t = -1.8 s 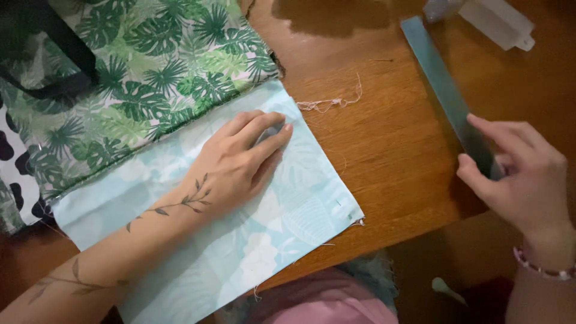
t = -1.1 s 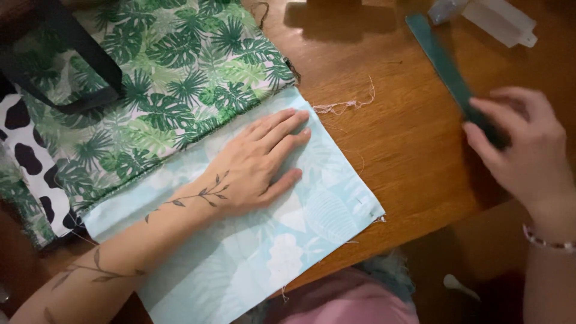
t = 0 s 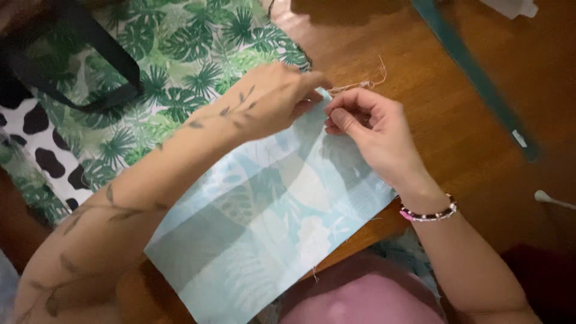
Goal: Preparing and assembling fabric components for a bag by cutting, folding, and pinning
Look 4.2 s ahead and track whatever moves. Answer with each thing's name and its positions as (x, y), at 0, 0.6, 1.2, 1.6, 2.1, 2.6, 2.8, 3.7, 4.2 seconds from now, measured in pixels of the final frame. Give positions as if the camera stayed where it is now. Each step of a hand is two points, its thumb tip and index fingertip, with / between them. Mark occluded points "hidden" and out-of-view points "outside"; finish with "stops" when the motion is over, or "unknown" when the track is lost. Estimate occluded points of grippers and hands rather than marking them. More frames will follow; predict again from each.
leaf-print and light blue fabric panel: (212, 157) (223, 146) (226, 146) (226, 141) (227, 142) (226, 131) (223, 131) stops
left hand: (318, 104)/(324, 93) (314, 112)/(318, 74) (318, 108)/(316, 81) (316, 104)/(316, 82) (325, 105)/(331, 83) (324, 98)/(317, 82) (310, 89)/(334, 82) (317, 95)/(334, 60) (320, 100)/(333, 58)
right hand: (329, 112)/(327, 108) (331, 111)/(329, 108) (331, 118)/(328, 116) (331, 121)/(327, 117) (325, 119)/(329, 112) (326, 113)/(362, 115) (328, 111)/(360, 116) (341, 113)/(371, 128) (340, 111)/(371, 130)

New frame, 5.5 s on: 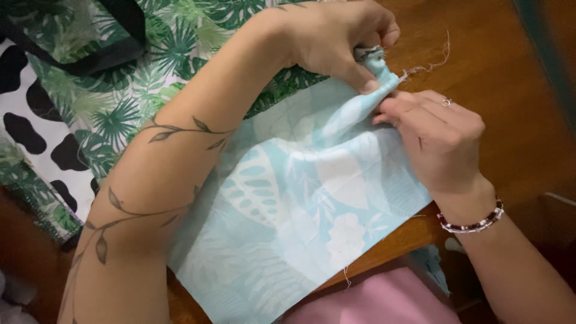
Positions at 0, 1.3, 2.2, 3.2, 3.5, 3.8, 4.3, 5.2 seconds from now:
leaf-print and light blue fabric panel: (248, 121) (267, 112) (255, 117) stops
loose white thread: (428, 68) (428, 68) (428, 68) (428, 68) (428, 68) (428, 68) (428, 68) (415, 75)
left hand: (370, 93)/(378, 50) (361, 80)/(385, 46) (349, 75)/(364, 57) (387, 184)/(378, 105) (394, 230)/(377, 158) (387, 214)/(366, 132) (364, 187)/(350, 115) (363, 187)/(350, 117)
right hand: (382, 101)/(379, 114) (390, 114)/(403, 84) (385, 118)/(382, 116) (436, 151)/(423, 130) (432, 138)/(417, 114) (376, 85)/(365, 70) (461, 26)/(461, 38) (454, 72)/(452, 76)

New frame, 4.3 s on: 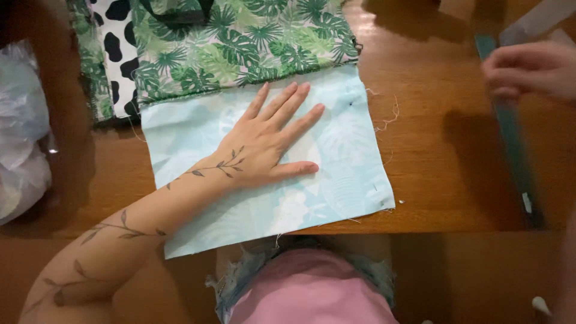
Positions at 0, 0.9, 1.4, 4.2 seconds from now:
loose white thread: (392, 112) (422, 108) (427, 93) (393, 71)
left hand: (317, 168)/(325, 105) (316, 168)/(324, 106) (318, 166)/(326, 104) outside
right hand: (487, 78)/(487, 89) (454, 111)/(454, 115) (526, 78)/(524, 72) (436, 84)/(406, 70)

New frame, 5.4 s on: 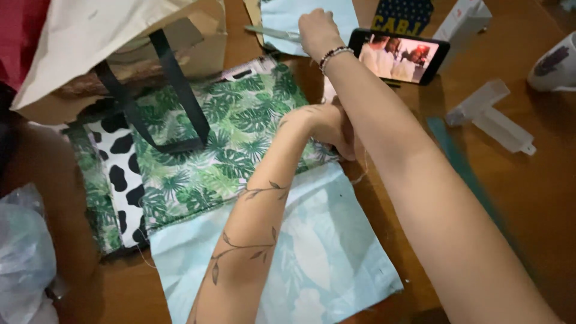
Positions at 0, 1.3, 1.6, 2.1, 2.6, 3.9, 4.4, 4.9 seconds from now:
metal scissors: (286, 35) (416, 234) (409, 225) (386, 171) hidden (309, 52) stops
loose white thread: (364, 167) (403, 156) (404, 156) hidden hidden hidden hidden hidden
left hand: (352, 164)/(344, 134) (375, 170)/(381, 168) (365, 175)/(373, 170) (343, 64)/(338, 60) (301, 27)/(296, 33) (404, 166)/(431, 116) (294, 194)/(318, 136) (213, 224)/(214, 185)
right hand: (312, 34)/(311, 34) (414, 273)/(431, 278) (417, 248)/(411, 263) (403, 194)/(402, 204) (308, 42)/(305, 47) outside outside (382, 97)/(406, 60)

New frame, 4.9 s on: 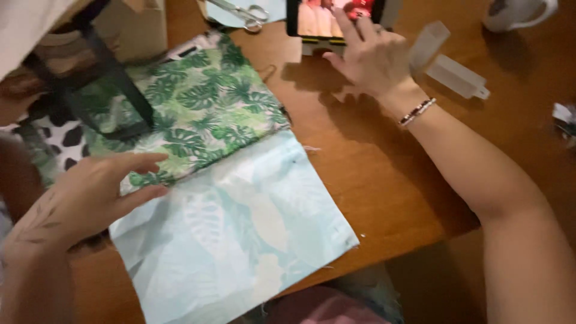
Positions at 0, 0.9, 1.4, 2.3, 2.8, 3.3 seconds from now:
leaf-print and light blue fabric panel: (209, 167) (209, 167) (209, 167) (218, 161) (215, 158) (218, 188)
left hand: (166, 194)/(167, 158) (186, 106)/(160, 77) (129, 95)/(100, 81) (114, 91)/(85, 98) (129, 99)/(84, 80) (112, 156)/(114, 119)
right hand: (324, 53)/(338, 10) (304, 92)/(313, 69) (283, 114)/(288, 102) (265, 71)/(270, 67) (234, 36)/(232, 22) (322, 132)/(324, 130)

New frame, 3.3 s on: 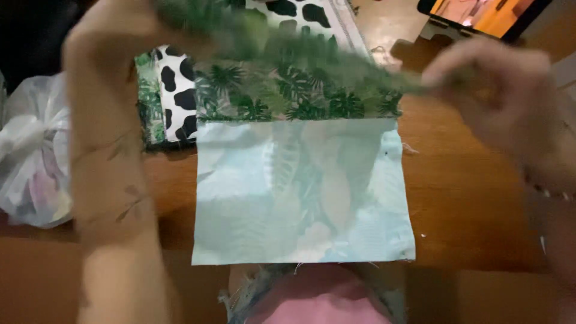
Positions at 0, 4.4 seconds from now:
leaf-print and light blue fabric panel: (297, 119) outside
right hand: (425, 86)/(429, 85) (443, 160)/(422, 147)

